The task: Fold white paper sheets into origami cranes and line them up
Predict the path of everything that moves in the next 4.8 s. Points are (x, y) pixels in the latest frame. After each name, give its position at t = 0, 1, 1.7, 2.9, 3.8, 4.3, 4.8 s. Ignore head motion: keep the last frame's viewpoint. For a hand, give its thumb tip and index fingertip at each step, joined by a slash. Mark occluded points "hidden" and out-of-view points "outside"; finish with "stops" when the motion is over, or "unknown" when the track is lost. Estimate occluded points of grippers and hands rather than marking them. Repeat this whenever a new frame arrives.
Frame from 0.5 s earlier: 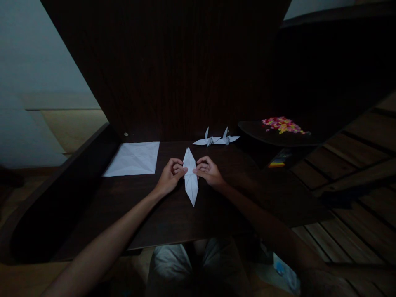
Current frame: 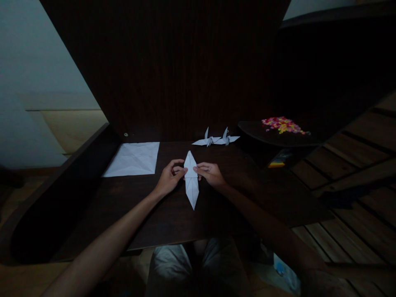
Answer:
partly folded white paper crane: (191, 179) (189, 188) (191, 201) (192, 175) (187, 172) (190, 170) (189, 162)
left hand: (188, 170)/(185, 164) (192, 174)/(193, 178) (196, 190)/(196, 189) (192, 173)/(192, 169) (186, 169)/(179, 162) (183, 173)/(187, 165) (189, 172)/(188, 167)
right hand: (193, 169)/(194, 169) (192, 170)/(194, 177) (194, 168)/(199, 179) (191, 174)/(197, 171) (194, 174)/(189, 168) (195, 175)/(192, 170) (194, 172)/(194, 173)

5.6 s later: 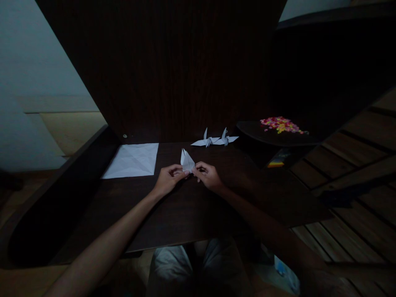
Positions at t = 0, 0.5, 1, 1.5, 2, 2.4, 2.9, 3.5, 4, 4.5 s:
partly folded white paper crane: (187, 163) (187, 165) (189, 170) (189, 171) (190, 174) (190, 178) (191, 189) (191, 190) (187, 176) (191, 166)
left hand: (190, 174)/(187, 171) (189, 173)/(185, 163) (189, 172)/(188, 175) (188, 172)/(188, 174) (190, 175)/(189, 176) (192, 177)/(191, 179) (194, 188)/(193, 188) (196, 187)/(193, 190) (189, 172)/(189, 174) (190, 173)/(191, 174)
right hand: (192, 170)/(195, 171) (191, 172)/(193, 168) (192, 170)/(193, 174) (193, 169)/(193, 174) (192, 170)/(195, 177) (189, 173)/(195, 180) (190, 173)/(195, 183) (191, 171)/(196, 180) (189, 180)/(194, 184) (193, 170)/(197, 175)

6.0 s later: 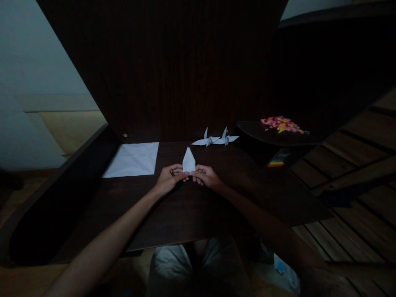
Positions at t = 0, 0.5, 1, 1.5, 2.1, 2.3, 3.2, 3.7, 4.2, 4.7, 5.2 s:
partly folded white paper crane: (189, 162) (190, 165) (190, 168) (191, 174) (192, 184) (189, 176) (188, 171) (189, 165) (188, 163) stops
left hand: (192, 176)/(188, 172) (192, 177)/(190, 175) (192, 176)/(189, 178) (194, 179)/(192, 180) (196, 186)/(193, 187) (193, 177)/(192, 179) (191, 173)/(190, 175) (189, 173)/(184, 162) (187, 172)/(182, 164) (189, 172)/(187, 168) (190, 174)/(190, 166)
right hand: (190, 173)/(195, 177) (192, 170)/(196, 176) (192, 170)/(196, 176) (191, 172)/(194, 177) (193, 169)/(195, 176) (192, 171)/(194, 176) (192, 173)/(193, 174) (192, 170)/(193, 159) (193, 171)/(193, 159) (192, 171)/(193, 165) (191, 173)/(192, 168)

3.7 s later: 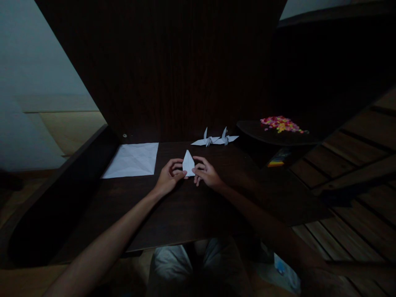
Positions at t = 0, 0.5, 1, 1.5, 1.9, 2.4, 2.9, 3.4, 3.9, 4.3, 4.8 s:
partly folded white paper crane: (189, 165) (188, 163) (189, 162) (188, 162) (188, 163) (187, 165) (188, 169) (189, 172) (191, 178) (190, 181) (186, 171)
left hand: (188, 173)/(183, 162) (187, 172)/(182, 164) (188, 173)/(187, 169) (190, 175)/(190, 167) (186, 172)/(183, 164) (187, 172)/(189, 166) (186, 170)/(188, 162) (188, 173)/(190, 166) (192, 180)/(192, 169) (192, 182)/(192, 170) (188, 172)/(183, 162)
right hand: (192, 170)/(193, 159) (193, 171)/(192, 159) (192, 171)/(193, 165) (191, 173)/(192, 169) (190, 173)/(191, 168) (192, 171)/(193, 165) (191, 171)/(192, 174) (192, 169)/(192, 173) (192, 169)/(193, 173) (193, 168)/(195, 172) (190, 175)/(191, 163)

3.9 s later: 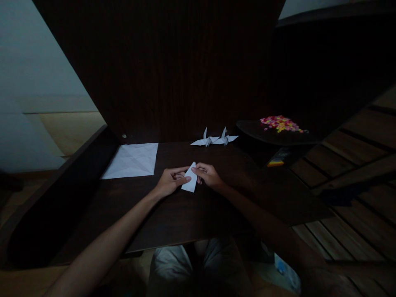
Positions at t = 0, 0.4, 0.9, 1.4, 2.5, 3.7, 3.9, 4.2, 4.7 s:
partly folded white paper crane: (191, 178) (190, 182) (186, 171) (188, 164) stops
left hand: (191, 180)/(192, 169) (192, 182)/(192, 170) (187, 172)/(183, 162) (187, 174)/(182, 165) (186, 172)/(184, 170) (187, 172)/(182, 169) (186, 171)/(182, 169) (187, 172)/(185, 170) (187, 171)/(191, 171)
right hand: (192, 169)/(193, 173) (193, 168)/(195, 172) (190, 175)/(191, 163) (191, 174)/(192, 159) (195, 169)/(192, 171) (193, 171)/(196, 164) (194, 170)/(194, 168) (194, 170)/(191, 168) (192, 172)/(195, 165)

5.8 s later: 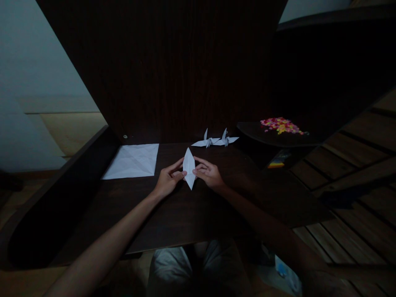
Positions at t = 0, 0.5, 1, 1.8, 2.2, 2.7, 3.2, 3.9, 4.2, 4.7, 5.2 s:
partly folded white paper crane: (189, 168) (189, 169) (189, 171) (183, 168) (182, 166) (179, 166) (189, 182) (185, 172) (187, 172) (192, 172) (190, 171)
left hand: (188, 174)/(184, 159) (186, 172)/(187, 169) (188, 173)/(185, 166) (188, 172)/(186, 169) (186, 170)/(185, 169) (185, 170)/(183, 171) (194, 187)/(194, 186) (190, 176)/(188, 172) (190, 176)/(190, 169) (191, 178)/(189, 169) (192, 176)/(189, 174)
right hand: (193, 172)/(193, 158) (194, 172)/(192, 169) (195, 171)/(193, 169) (190, 177)/(191, 170) (189, 179)/(190, 180) (188, 180)/(191, 182) (194, 174)/(192, 173) (190, 176)/(193, 172) (189, 180)/(192, 177) (190, 178)/(191, 178) (192, 176)/(192, 178)

